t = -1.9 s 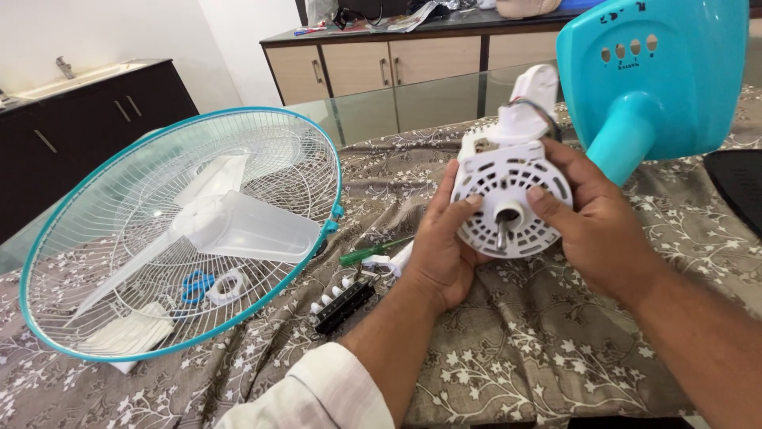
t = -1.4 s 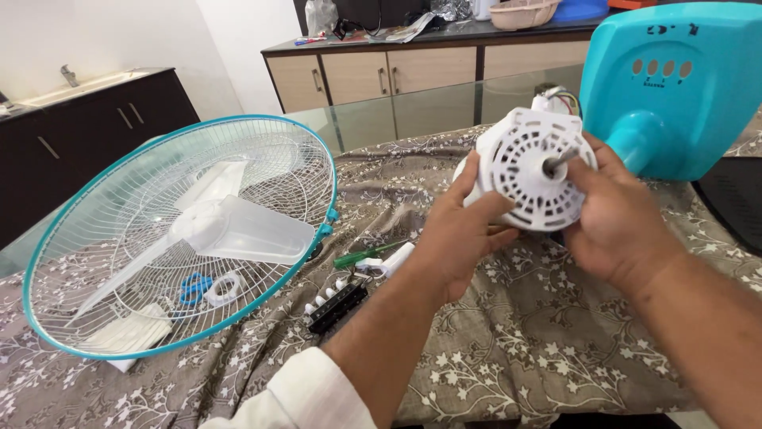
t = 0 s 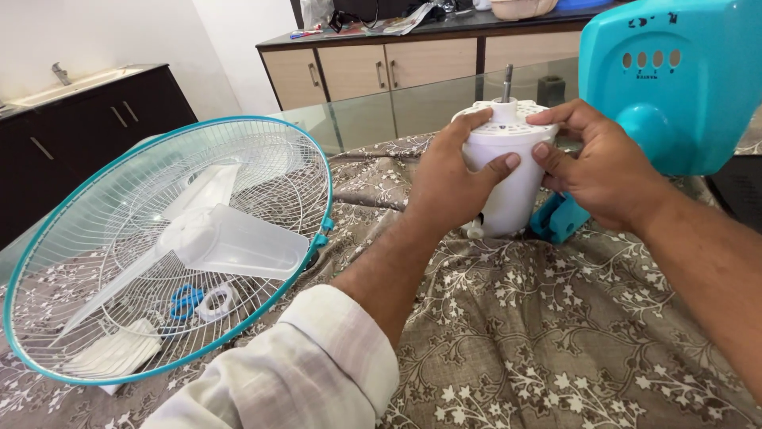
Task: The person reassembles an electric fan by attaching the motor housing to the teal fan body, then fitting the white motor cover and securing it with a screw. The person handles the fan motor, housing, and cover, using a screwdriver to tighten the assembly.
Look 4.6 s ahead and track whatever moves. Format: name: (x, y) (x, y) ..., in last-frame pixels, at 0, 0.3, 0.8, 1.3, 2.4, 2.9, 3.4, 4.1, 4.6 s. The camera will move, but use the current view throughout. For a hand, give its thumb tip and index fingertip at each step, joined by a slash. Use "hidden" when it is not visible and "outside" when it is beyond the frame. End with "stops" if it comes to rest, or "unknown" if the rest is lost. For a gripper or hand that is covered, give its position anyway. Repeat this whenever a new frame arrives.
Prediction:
left hand: (519, 160)/(488, 112) (514, 158)/(476, 113) (516, 161)/(473, 111) (520, 155)/(471, 120) (529, 156)/(470, 108) (543, 176)/(453, 120) (545, 178)/(518, 142) (537, 187)/(504, 145) (483, 136)/(483, 142)
right hand: (536, 147)/(531, 126) (529, 147)/(521, 125) (534, 143)/(524, 125) (523, 155)/(520, 136) (537, 139)/(526, 126) (535, 138)/(542, 125) (513, 144)/(535, 123) (538, 125)/(537, 139) (537, 149)/(522, 122)

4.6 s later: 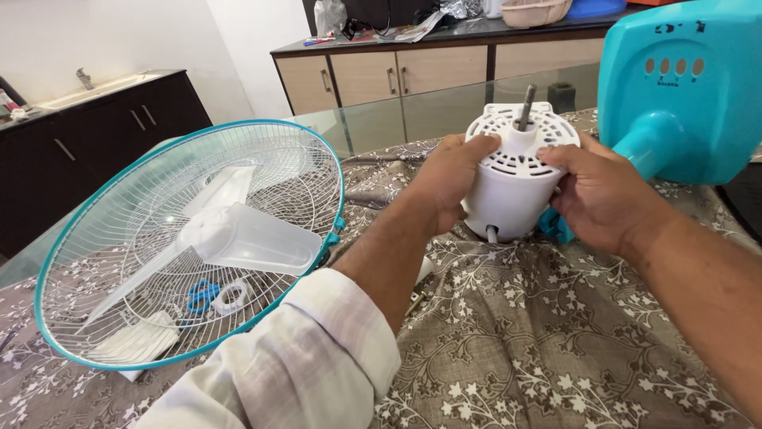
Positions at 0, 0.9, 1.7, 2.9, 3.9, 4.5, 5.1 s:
white fan motor housing: (514, 170) (517, 177) (518, 170) (531, 176) (524, 178) (523, 177) (538, 192)
left hand: (493, 138)/(493, 145) (497, 156)/(499, 158) (495, 158)/(489, 151) (494, 123)/(498, 148) (489, 125)/(503, 136) (492, 118)/(501, 130) (464, 214)/(501, 240)
right hand: (546, 151)/(531, 125) (520, 163)/(541, 129) (566, 155)/(533, 129) (575, 125)/(544, 132) (554, 121)/(535, 128) (555, 120)/(547, 127) (587, 144)/(576, 147)

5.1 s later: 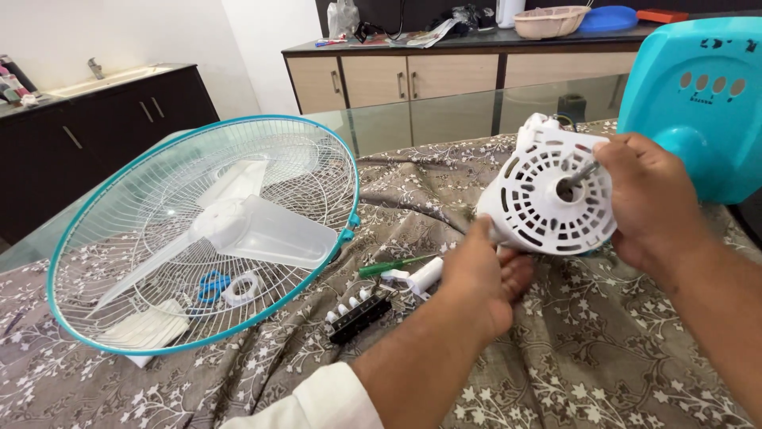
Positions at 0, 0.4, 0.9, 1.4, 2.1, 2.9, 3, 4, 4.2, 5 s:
white fan motor housing: (550, 194) (561, 231) (541, 223) (527, 228) (490, 217) (496, 216) (497, 217) (498, 219) (495, 221) (479, 202)
teal fan base with neck: (688, 131) (688, 131) (688, 131) (682, 139) (681, 138) (744, 152) (759, 162) outside outside outside
left hand: (475, 213)/(510, 241) (469, 211)/(563, 241) (464, 209)/(537, 212) (462, 209)/(532, 213) (469, 211)/(463, 209) (484, 216)/(468, 207) (490, 216)/(467, 208) (481, 177)/(468, 209) (475, 179)/(466, 212) (615, 239)/(608, 171)
right hand: (602, 150)/(590, 152) (639, 198)/(612, 199) (678, 176)/(626, 201) (623, 215)/(622, 233) (625, 178)/(623, 217) (665, 173)/(650, 205) (670, 176)/(654, 197) (674, 206)/(673, 195) (672, 211)/(674, 196) (673, 225)/(662, 203)

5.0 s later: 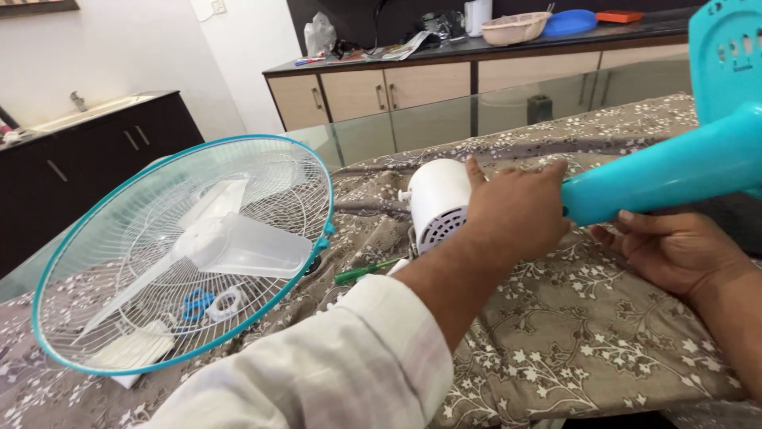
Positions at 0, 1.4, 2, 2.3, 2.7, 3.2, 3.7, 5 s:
white fan motor housing: (445, 203) (450, 220) (429, 213) (430, 211) (431, 211) stops
teal fan base with neck: (720, 143) (699, 172) (705, 175) (698, 174) (713, 170) (719, 165) (712, 166) (724, 176)
left hand: (566, 226)/(556, 166) (556, 295)/(548, 270) (528, 294)/(517, 266) (537, 283)/(522, 263) (523, 221)/(534, 231) (527, 213)/(537, 225) (528, 216)/(537, 223) (497, 207)/(504, 211)
right hand: (623, 210)/(613, 191) (667, 181)/(650, 181) (658, 186)/(642, 186) (640, 190)/(628, 191) (657, 190)/(634, 186) (663, 180)/(637, 183) (638, 185)/(628, 184) (625, 191)/(628, 193)

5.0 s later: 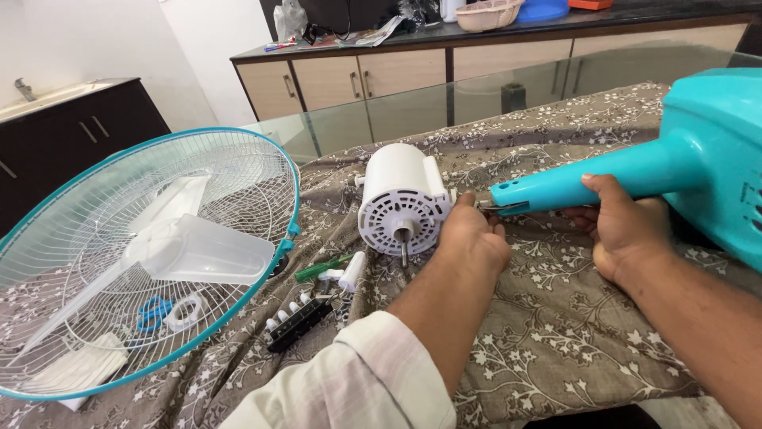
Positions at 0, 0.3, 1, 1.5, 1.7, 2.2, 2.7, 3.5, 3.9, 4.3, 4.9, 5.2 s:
white fan motor housing: (404, 200) (405, 200) (406, 202) (403, 202) (404, 202) (402, 202) (404, 202) (402, 206) (402, 206) (405, 203) (409, 216) (410, 221)
teal fan base with neck: (681, 161) (682, 157) (680, 151) (664, 155) (660, 153) (655, 148) (637, 148) (635, 155) (626, 156) (635, 156) (629, 148) (614, 150)
left hand: (465, 197)/(472, 201) (469, 192)/(478, 196) (473, 200)/(481, 203) (466, 195)/(478, 199) (469, 197)/(479, 201) (468, 196)/(479, 201) (472, 197)/(481, 205) (490, 219)/(497, 233) (414, 237)/(417, 255) (416, 235)/(415, 263) (425, 259)/(437, 286) (451, 277)/(454, 296)
right hand: (588, 178)/(592, 180) (589, 172)/(591, 175) (580, 154)/(562, 163) (562, 165)/(520, 178) (569, 164)/(542, 171) (553, 168)/(532, 173) (527, 174)/(514, 179) (532, 180)/(509, 196) (533, 180)/(513, 192) (531, 181)/(512, 190) (541, 179)/(517, 189) (540, 179)/(522, 191)

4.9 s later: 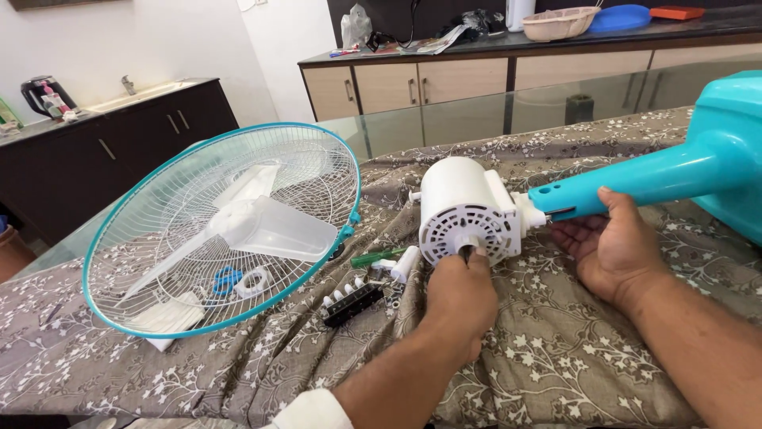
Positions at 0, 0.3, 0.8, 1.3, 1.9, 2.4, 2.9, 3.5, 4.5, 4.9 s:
teal fan base with neck: (705, 162) (682, 164) (582, 186) stops
black switch block with white buttons: (352, 302) (352, 302) (371, 295) (374, 291) (373, 291) (359, 279) hidden hidden (353, 294) (353, 294)
small white plastic clip: (383, 265) (383, 265) (383, 265) (383, 265) (383, 265) (383, 265) (383, 265) (383, 265) (468, 236) (566, 230)
left hand: (479, 253)/(487, 280) (504, 271)/(504, 291) (383, 283)/(369, 263) (369, 297)/(363, 266) (347, 262)/(369, 276) (360, 289)/(344, 242) (394, 288)/(398, 277) (418, 311)/(387, 281) (472, 283)/(460, 264) (542, 239)/(562, 261)
right hand: (604, 189)/(577, 197) (602, 189)/(581, 201) (546, 215)/(558, 245) (470, 279)/(496, 289) (471, 278)/(497, 292) (473, 276)/(498, 291) (473, 278)/(499, 291) (475, 278)/(499, 292) (502, 251)/(495, 236) (579, 240)/(568, 239)

